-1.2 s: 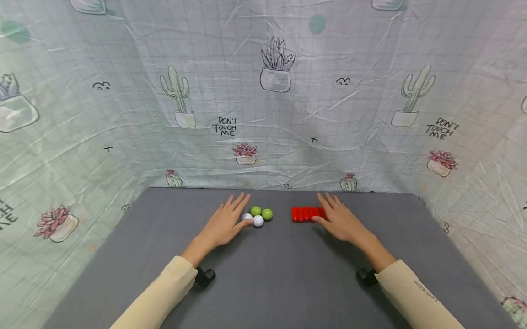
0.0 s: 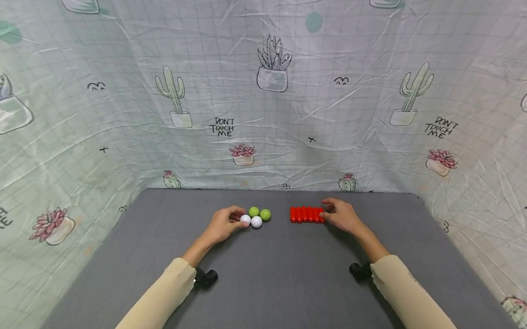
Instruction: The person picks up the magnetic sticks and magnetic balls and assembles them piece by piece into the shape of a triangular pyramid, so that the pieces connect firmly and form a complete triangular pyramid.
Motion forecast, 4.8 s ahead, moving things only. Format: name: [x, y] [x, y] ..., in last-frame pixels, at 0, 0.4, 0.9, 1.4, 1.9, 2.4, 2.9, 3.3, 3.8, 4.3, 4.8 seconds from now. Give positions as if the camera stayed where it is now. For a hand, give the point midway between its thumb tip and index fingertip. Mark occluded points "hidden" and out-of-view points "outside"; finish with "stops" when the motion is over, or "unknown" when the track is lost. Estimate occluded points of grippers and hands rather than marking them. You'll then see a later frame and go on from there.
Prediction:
white magnetic ball: [245, 220] [245, 220] [242, 220] [239, 222] [240, 228] [245, 239] [251, 244] [254, 250] [260, 253] [261, 255] [262, 259]
red magnetic stick: [321, 215] [323, 212] [324, 213] [326, 215] [323, 222] [311, 234] [303, 243] [298, 250] [292, 253] [289, 256] [285, 259]
left hand: [246, 219] [245, 219] [243, 219] [239, 221] [241, 229] [246, 239] [251, 246] [255, 251] [262, 253] [263, 254] [264, 259]
right hand: [320, 209] [322, 210] [324, 211] [325, 214] [321, 222] [310, 235] [302, 244] [297, 251] [292, 255] [288, 259] [282, 261]

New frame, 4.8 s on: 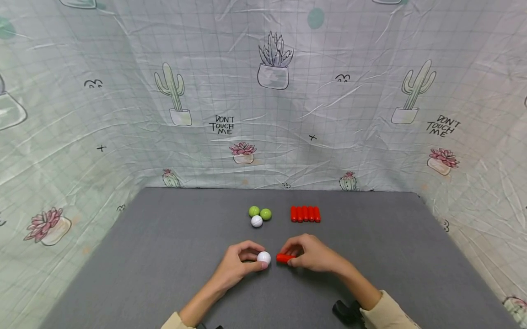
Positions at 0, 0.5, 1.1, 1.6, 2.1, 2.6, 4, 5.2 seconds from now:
red magnetic stick: [286, 259] [280, 260] [276, 260] stops
white magnetic ball: [256, 221] [256, 221] [256, 221] [256, 221] [256, 221] [256, 221] [261, 228] [271, 229]
right hand: [283, 261] [278, 263] [274, 262] [276, 261] [272, 250] [264, 233] [259, 229] [267, 230]

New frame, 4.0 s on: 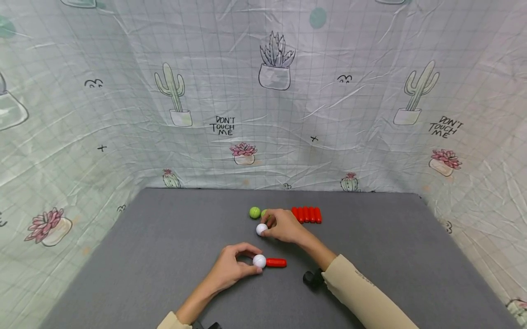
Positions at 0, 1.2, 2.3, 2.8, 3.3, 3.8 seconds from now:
white magnetic ball: [262, 229] [272, 231] [290, 247] [295, 257] [292, 259] [292, 260]
right hand: [260, 230] [268, 232] [288, 249] [293, 259] [291, 262] [289, 263]

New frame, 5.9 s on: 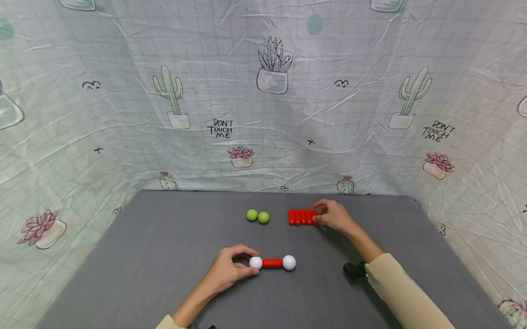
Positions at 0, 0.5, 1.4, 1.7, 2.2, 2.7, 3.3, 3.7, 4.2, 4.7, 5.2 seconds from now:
red magnetic stick: [315, 218] [314, 218] [317, 217] [317, 217] [316, 219] [310, 225] [298, 234] [291, 239] [285, 244] stops
right hand: [312, 214] [312, 215] [315, 216] [316, 215] [313, 217] [307, 222] [297, 233] [288, 238] [283, 241] [280, 244] [279, 244]

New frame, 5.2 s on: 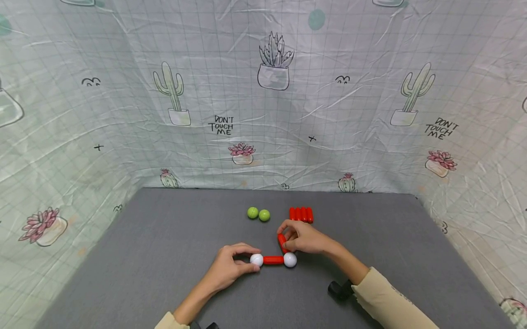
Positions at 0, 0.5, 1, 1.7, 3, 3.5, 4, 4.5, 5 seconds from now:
green magnetic ball: [264, 215] [264, 215] [264, 215] [264, 215] [264, 215] [265, 217] [266, 219] [273, 218] [275, 227]
right hand: [280, 242] [280, 241] [278, 242] [277, 234] [261, 213] [262, 217] [264, 218] [269, 220] [271, 228]

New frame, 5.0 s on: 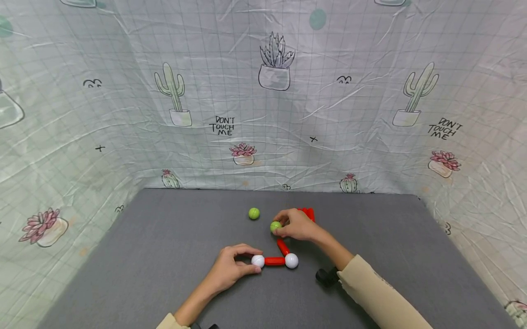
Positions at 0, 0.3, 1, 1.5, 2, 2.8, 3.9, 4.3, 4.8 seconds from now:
right hand: [272, 229] [272, 233] [271, 233] [272, 234] [272, 234] [272, 233] [273, 230] [286, 213] [305, 204]

